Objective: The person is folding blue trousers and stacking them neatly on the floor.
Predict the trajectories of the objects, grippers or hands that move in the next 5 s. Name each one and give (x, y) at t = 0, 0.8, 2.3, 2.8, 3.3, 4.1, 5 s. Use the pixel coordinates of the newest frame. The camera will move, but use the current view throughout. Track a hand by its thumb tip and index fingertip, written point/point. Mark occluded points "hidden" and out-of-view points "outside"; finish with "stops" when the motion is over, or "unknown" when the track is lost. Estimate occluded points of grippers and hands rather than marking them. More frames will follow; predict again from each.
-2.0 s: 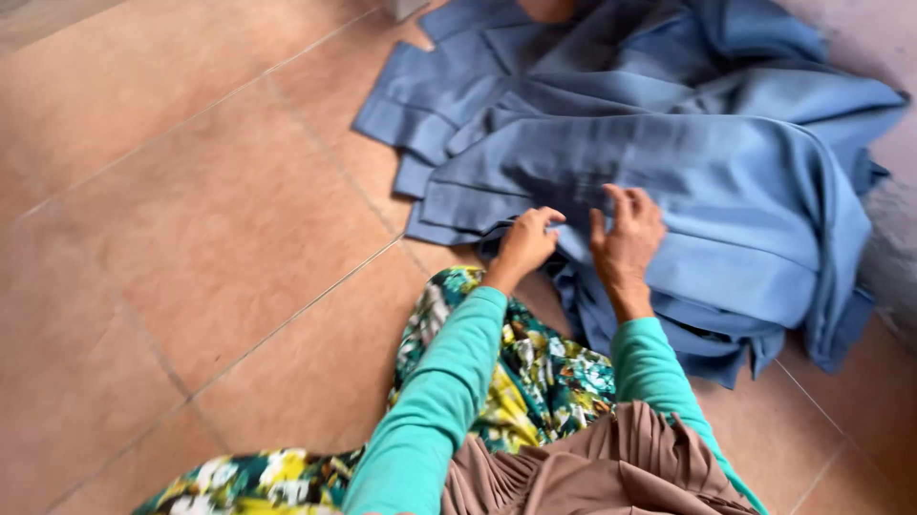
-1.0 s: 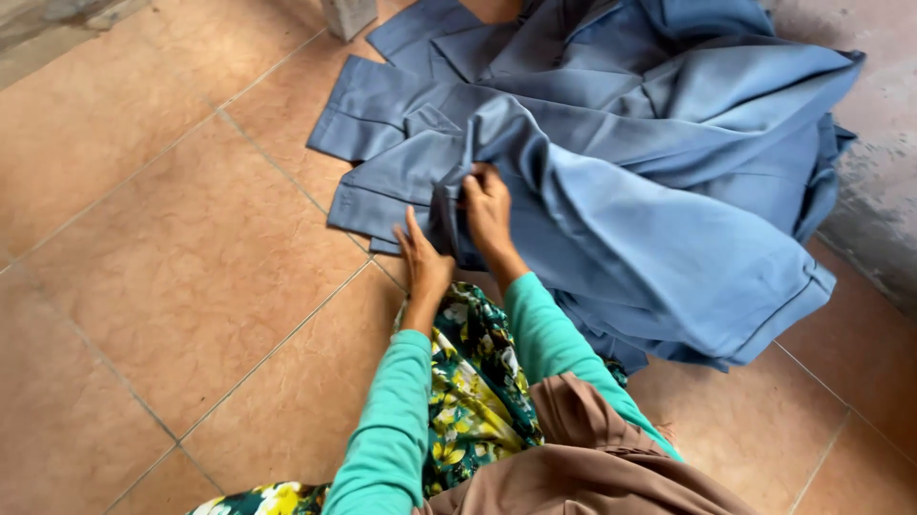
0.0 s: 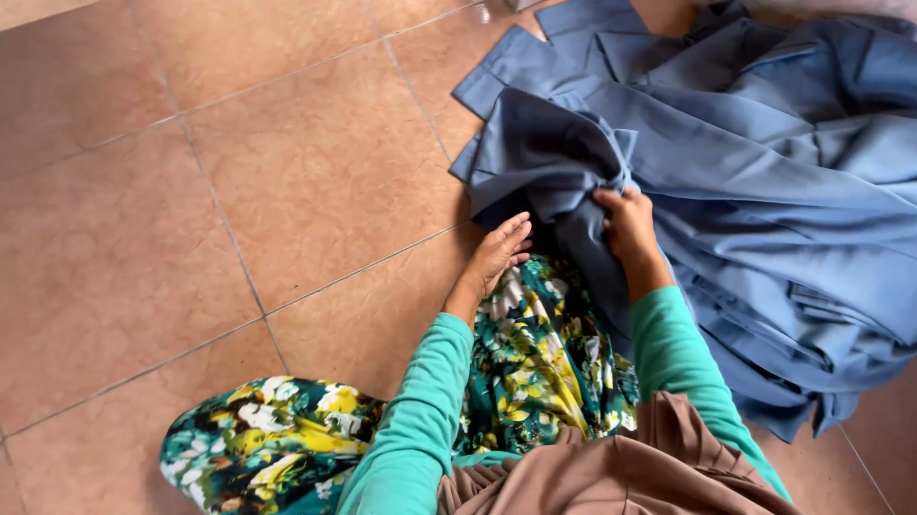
blue trousers: (580, 193) (494, 160) (406, 190) (365, 201) (354, 243) (344, 242) (309, 255)
left hand: (530, 224)/(525, 214) (479, 234)/(476, 218) (355, 326)/(329, 309) (222, 351)/(266, 316) (139, 374)/(178, 370) (113, 345)/(129, 364) (188, 333)/(210, 345)
right hand: (597, 196)/(602, 190) (518, 98)/(517, 100) (366, 202)/(367, 203) (295, 338)/(277, 311) (365, 300)/(343, 266) (427, 282)/(396, 257) (440, 275)/(422, 252)

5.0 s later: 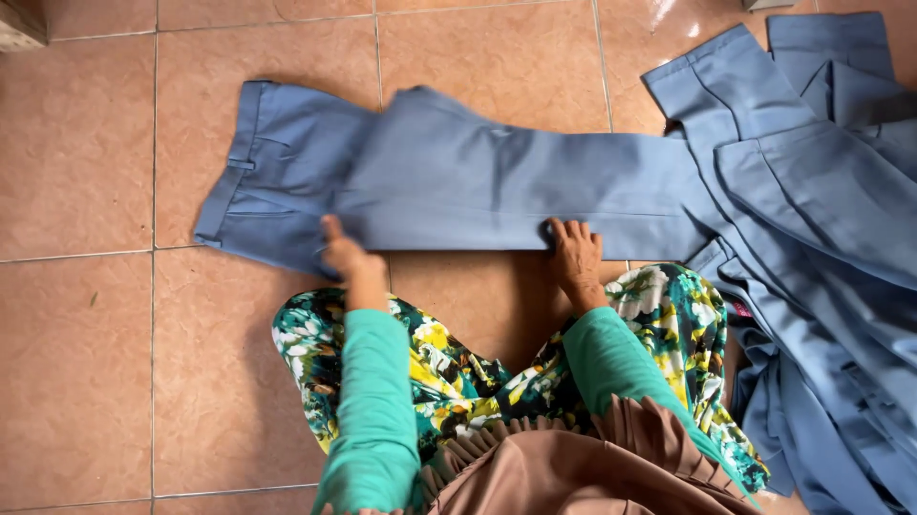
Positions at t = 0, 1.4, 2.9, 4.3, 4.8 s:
blue trousers: (458, 183) (392, 194) (396, 195) (402, 193) (414, 193)
left hand: (327, 215)/(333, 233) (484, 285)/(472, 244) (484, 282)/(475, 257) (474, 269)/(471, 240) (445, 241)/(455, 222)
right hand: (558, 249)/(551, 220) (545, 222)/(558, 218) (587, 230)/(619, 198) (651, 212)/(626, 222) (642, 174)/(660, 155)

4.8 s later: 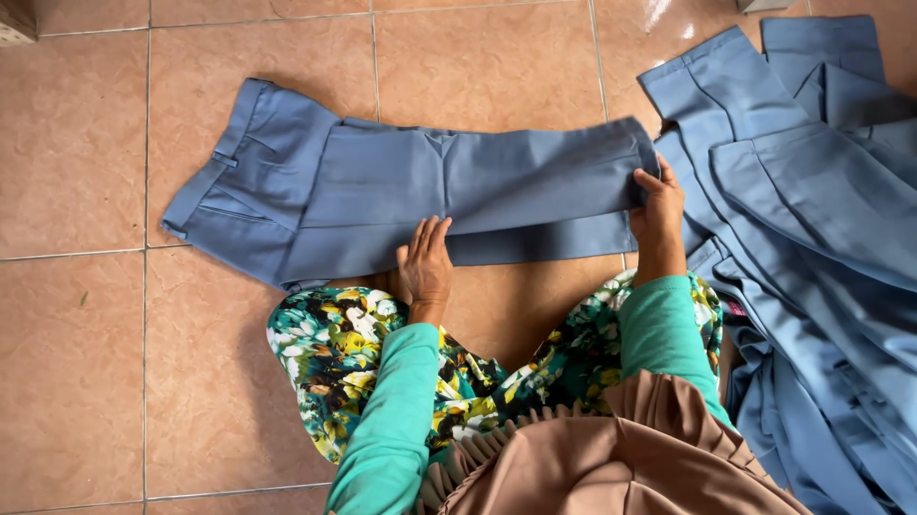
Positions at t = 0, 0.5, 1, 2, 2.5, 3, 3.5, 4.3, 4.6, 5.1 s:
blue trousers: (408, 189) (400, 191) (394, 189) (465, 201) (416, 200) (413, 199) (519, 194) (459, 192) (456, 191) (450, 208)
left hand: (439, 237)/(449, 218) (451, 263)/(458, 238) (460, 264)/(456, 233) (561, 241)/(555, 219) (453, 228)/(439, 212) (426, 240)/(421, 215) (553, 259)/(544, 225) (374, 230)/(367, 220) (383, 240)/(342, 233) (404, 248)/(403, 240)
right hand: (635, 171)/(653, 152) (609, 214)/(641, 207) (606, 208)/(613, 206) (651, 178)/(730, 97) (580, 219)/(589, 191) (593, 219)/(607, 205) (650, 164)/(657, 150) (503, 253)/(511, 215) (484, 283)/(500, 229) (505, 296)/(507, 234)

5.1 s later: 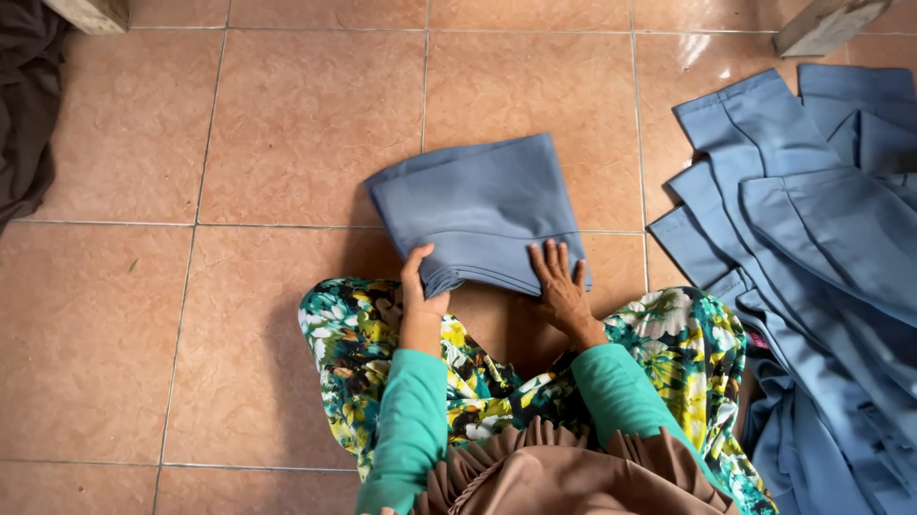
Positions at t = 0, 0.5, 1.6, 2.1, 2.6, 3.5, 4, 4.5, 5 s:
blue trousers: (480, 215) (486, 178) (518, 202) (511, 203) (481, 225) (250, 314) (237, 333) (226, 330) (226, 330)
left hand: (434, 248)/(433, 241) (508, 168)/(496, 139) (435, 242)/(417, 233) (510, 279)/(504, 289) (457, 270)/(445, 272) (262, 405)/(232, 412) (267, 429)/(232, 437) (262, 328)/(227, 318) (315, 252)/(277, 245)
right hand: (525, 306)/(533, 245) (533, 261)/(528, 255) (587, 264)/(596, 259) (576, 277)/(590, 262) (576, 201)/(579, 207) (338, 266)/(354, 243) (319, 275)/(332, 254) (320, 256)/(325, 221) (325, 253)/(325, 217)

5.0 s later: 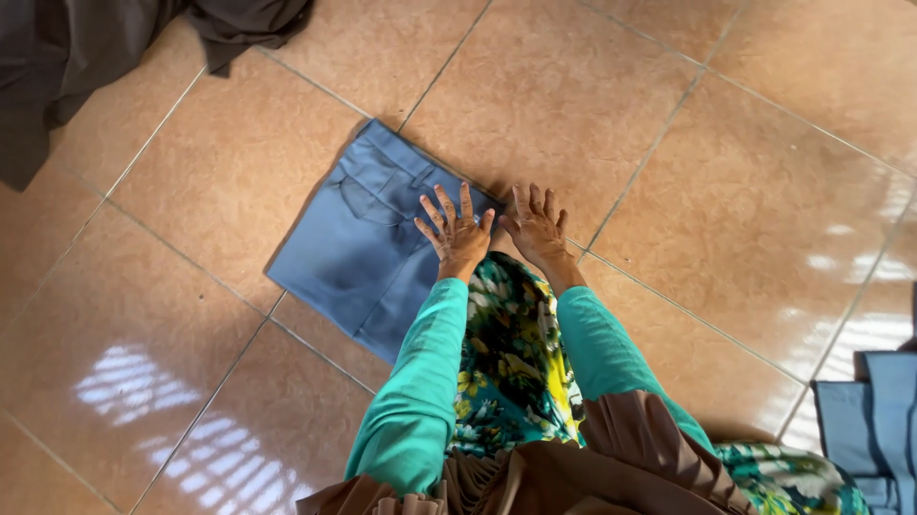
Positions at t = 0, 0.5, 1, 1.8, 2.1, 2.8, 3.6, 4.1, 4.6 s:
blue trousers: outside outside outside outside outside outside outside outside (908, 425)
left hand: (493, 212)/(463, 185) (607, 231)/(588, 196) (792, 337)/(785, 293) outside outside (802, 345)/(847, 317) (850, 451)/(865, 412) (817, 397)/(776, 377) (758, 326)/(778, 352)
right hand: (500, 217)/(517, 185) (623, 245)/(650, 219) (804, 366)/(844, 363) outside outside outside (887, 410)/outside (879, 478)/outside (766, 379)/(779, 367)

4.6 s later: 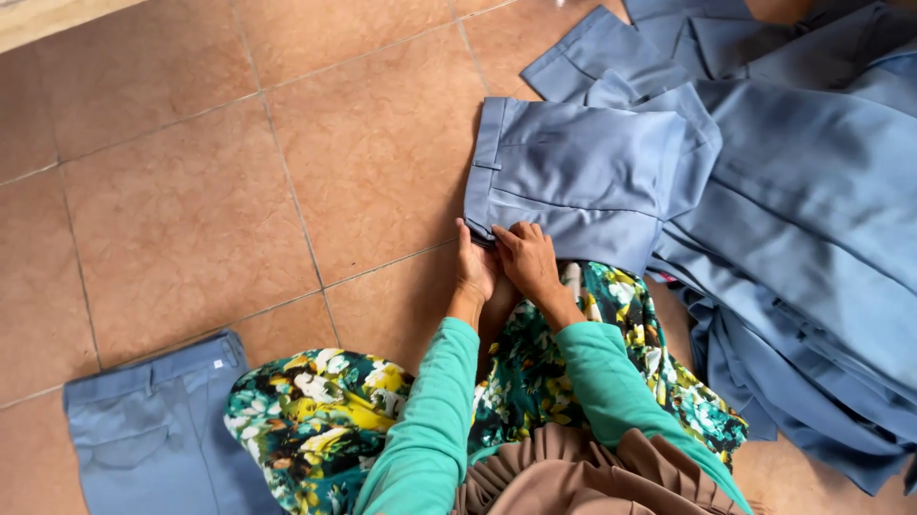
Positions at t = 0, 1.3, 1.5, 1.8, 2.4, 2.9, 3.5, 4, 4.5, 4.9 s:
blue trousers: (587, 179) (432, 213) (424, 219) (398, 231) (387, 227) (378, 225) (333, 226) (335, 244) (344, 263) (342, 256)
left hand: (458, 218)/(497, 213) (393, 261)/(404, 272) (357, 266)/(370, 276) (332, 288)/(358, 305) (295, 262)/(312, 255) (245, 273)/(259, 282) (188, 241)/(205, 246) (329, 263)/(331, 281) (307, 286)/(323, 292) (286, 273)/(301, 285)
right hand: (498, 244)/(494, 228) (435, 294)/(423, 282) (455, 285)/(435, 264) (443, 296)/(430, 280) (451, 264)/(443, 245) (474, 271)/(474, 257) (464, 261)/(451, 250) (421, 291)/(428, 274) (477, 242)/(498, 202) (478, 196)/(489, 179)

